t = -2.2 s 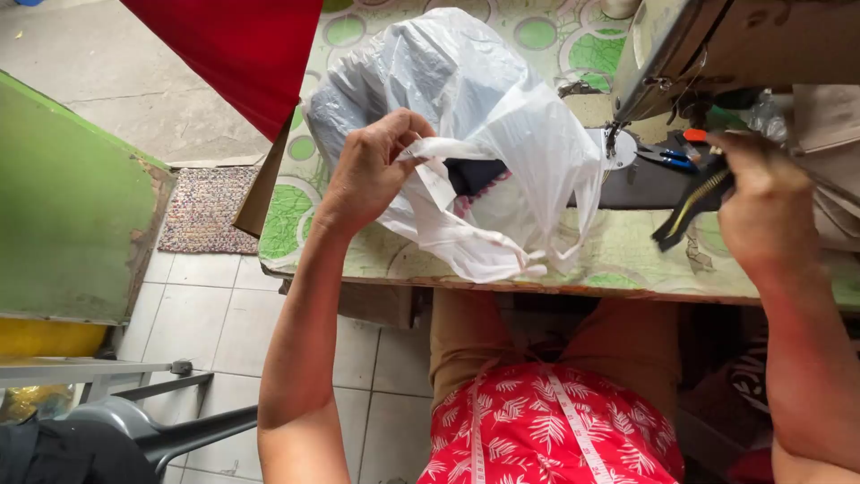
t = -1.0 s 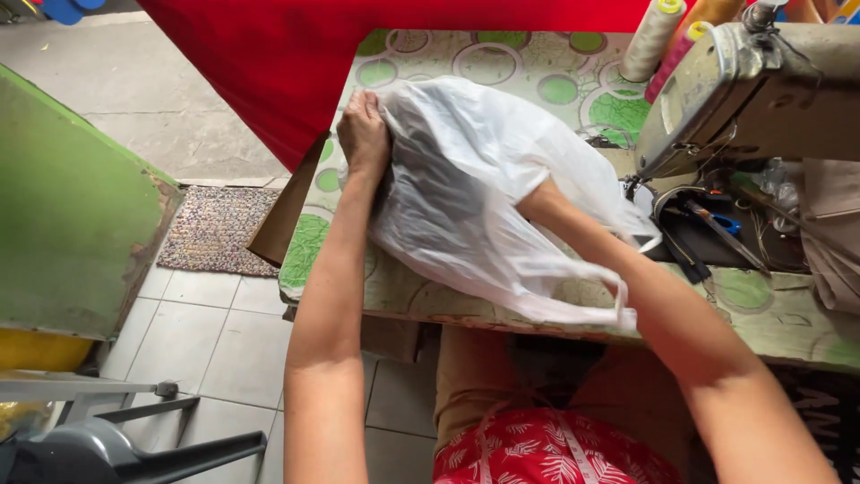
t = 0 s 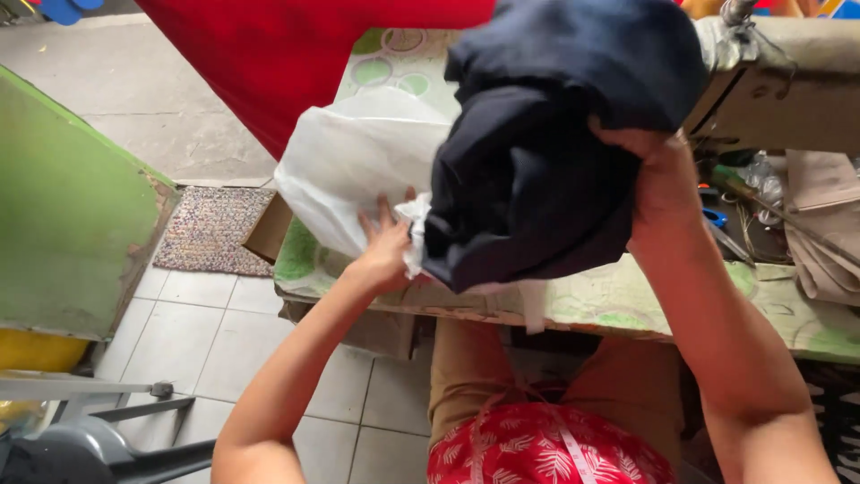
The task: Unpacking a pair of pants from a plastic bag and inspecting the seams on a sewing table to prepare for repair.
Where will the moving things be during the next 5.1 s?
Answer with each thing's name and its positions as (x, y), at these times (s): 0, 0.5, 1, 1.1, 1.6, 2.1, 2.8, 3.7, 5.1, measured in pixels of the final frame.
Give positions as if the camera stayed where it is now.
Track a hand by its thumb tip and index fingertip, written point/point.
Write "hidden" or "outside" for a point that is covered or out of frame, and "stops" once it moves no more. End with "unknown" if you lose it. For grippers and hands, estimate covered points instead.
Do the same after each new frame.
white plastic bag: (363, 168) (656, 81) (706, 70) stops
navy blue pants: (558, 148) (502, 141) (514, 177) (518, 167) (484, 119) (486, 139) (485, 84) (498, 156) (465, 217)
left hand: (414, 270)/(431, 205) (464, 111)/(452, 87) (424, 174)/(419, 149) (516, 277)/(508, 200) (409, 115)/(386, 89) (470, 221)/(420, 150) (379, 4)/outside (478, 123)/(479, 115) (439, 338)/(441, 265)
right hand: (585, 110)/(601, 79) (530, 76)/(544, 56) (561, 170)/(591, 135) (569, 176)/(598, 135) (572, 99)/(586, 42) (549, 209)/(543, 180) (570, 110)/(562, 77) (602, 192)/(622, 92) (546, 331)/(539, 277)

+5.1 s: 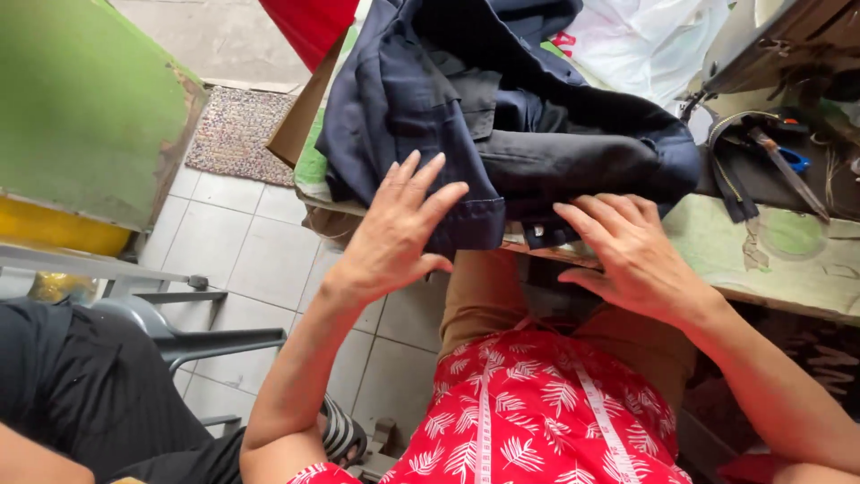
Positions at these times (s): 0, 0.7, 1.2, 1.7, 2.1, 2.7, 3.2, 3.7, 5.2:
navy blue pants: (490, 134) (497, 93) (484, 106) (492, 92) (497, 88) (504, 91) (506, 82) (509, 63) (515, 53)
left hand: (447, 264)/(457, 187) (380, 125)/(359, 109) (398, 105)/(401, 97) (438, 157)/(423, 124) outside (587, 38)/(556, 30) (580, 14)/(570, 28) (566, 26)/(556, 44) (587, 71)/(582, 58)
right hand: (561, 269)/(564, 211) outside (591, 81)/(575, 56) (488, 146)/(488, 119) (557, 143)/(554, 123) (605, 177)/(601, 151) (575, 208)/(557, 190) (784, 240)/(761, 224) outside

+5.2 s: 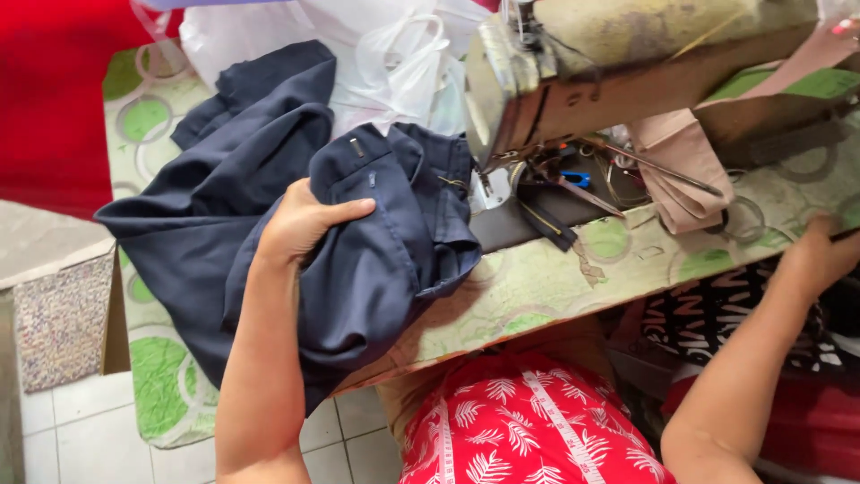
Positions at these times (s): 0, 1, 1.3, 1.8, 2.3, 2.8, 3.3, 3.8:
right hand: (825, 216)/outside (827, 212)/(828, 219) outside outside outside outside outside outside

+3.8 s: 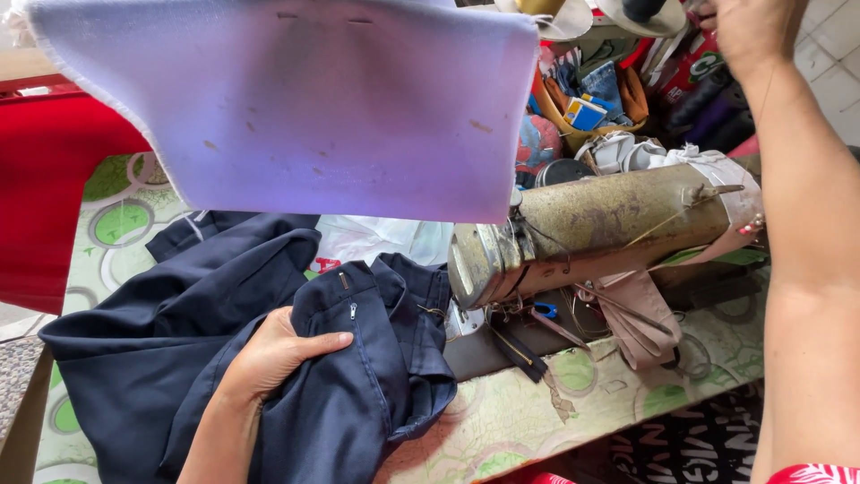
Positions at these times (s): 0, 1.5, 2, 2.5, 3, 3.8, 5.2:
navy blue pants: (253, 350) (261, 374) (259, 361) (261, 360) (273, 344) (275, 341) (282, 358)
long screwdriver with green handle: (622, 308) (622, 308) (622, 308) (622, 308) (595, 298) (574, 321) (630, 389)
folded beige fabric: (638, 319) (638, 319) (638, 319) (638, 319) (638, 319) (638, 319) (687, 303)
left hand: (351, 338)/(349, 326) (345, 358)/(339, 331) (346, 356)/(336, 327) (343, 348)/(332, 323) (346, 348)/(339, 322) (344, 348)/(339, 322) (603, 326)/(607, 321)
right hand: (701, 11)/(693, 4) (445, 411)/(440, 389) (403, 450)/(396, 439) (539, 350)/(535, 342) (616, 305)/(613, 301) (574, 352)/(574, 342) (706, 321)/(712, 290)

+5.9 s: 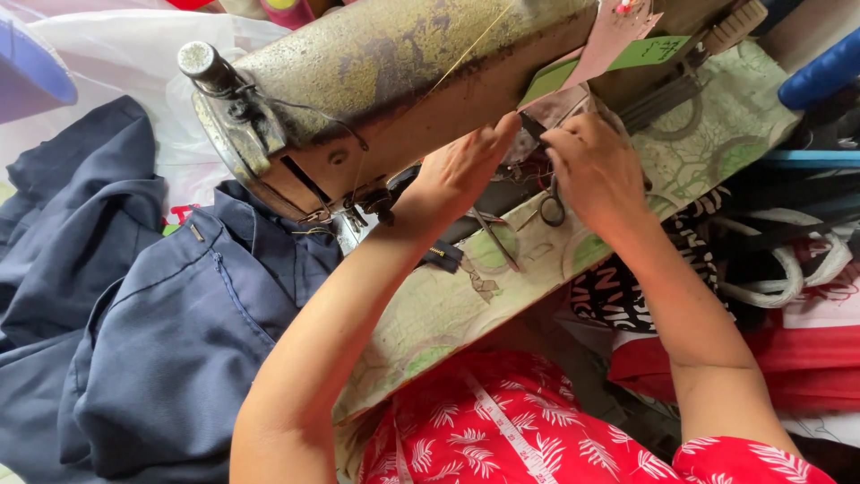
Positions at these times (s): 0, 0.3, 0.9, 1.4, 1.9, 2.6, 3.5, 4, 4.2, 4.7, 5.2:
folded beige fabric: (575, 110) (596, 140) stops
left hand: (504, 131)/(512, 100) (474, 144)/(491, 121) (489, 175)/(496, 166) (503, 169)/(503, 164) (491, 169)/(496, 163) (500, 174)/(503, 169) (501, 182)/(502, 174) (518, 171)/(509, 168) (507, 156)/(496, 161) (514, 165)/(503, 167) (518, 164)/(513, 137)
right hand: (552, 150)/(548, 141) (549, 162)/(543, 145) (522, 179)/(536, 173) (526, 180)/(534, 172) (523, 179)/(530, 170) (528, 184)/(531, 175) (540, 178)/(539, 159) (532, 168)/(528, 166) (541, 175)/(541, 168) (534, 157)/(524, 150) (542, 164)/(531, 160)

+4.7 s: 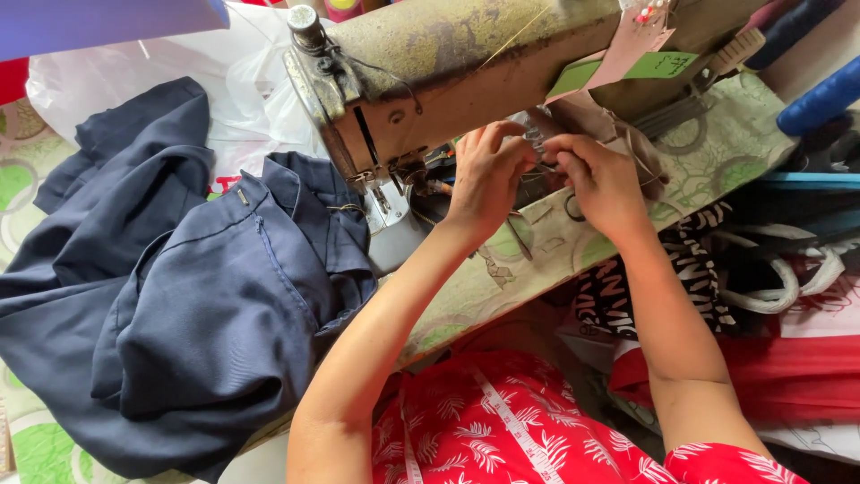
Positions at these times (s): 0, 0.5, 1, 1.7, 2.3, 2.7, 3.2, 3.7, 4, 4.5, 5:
navy blue pants: (191, 277) (191, 277) (191, 277) (191, 277) (191, 277) (191, 277) (210, 275) (195, 284) (190, 290) stops
left hand: (537, 161)/(527, 161) (541, 161)/(539, 134) (557, 182)/(550, 171) (516, 164)/(521, 163) (560, 192)/(553, 193) (499, 291)/(509, 295) (250, 247)/(195, 224) (226, 233)/(198, 200) (226, 234)/(217, 216) (223, 234)/(211, 218) (211, 231)/(204, 220)
right hand: (557, 154)/(547, 147) (562, 163)/(552, 159) (566, 154)/(556, 149) (632, 162)/(623, 144) (608, 158)/(611, 148) (552, 187)/(558, 178) (293, 352)/(288, 354) (304, 317)/(296, 323) (276, 235)/(263, 231) (239, 223)/(245, 223) (300, 344)/(301, 340)

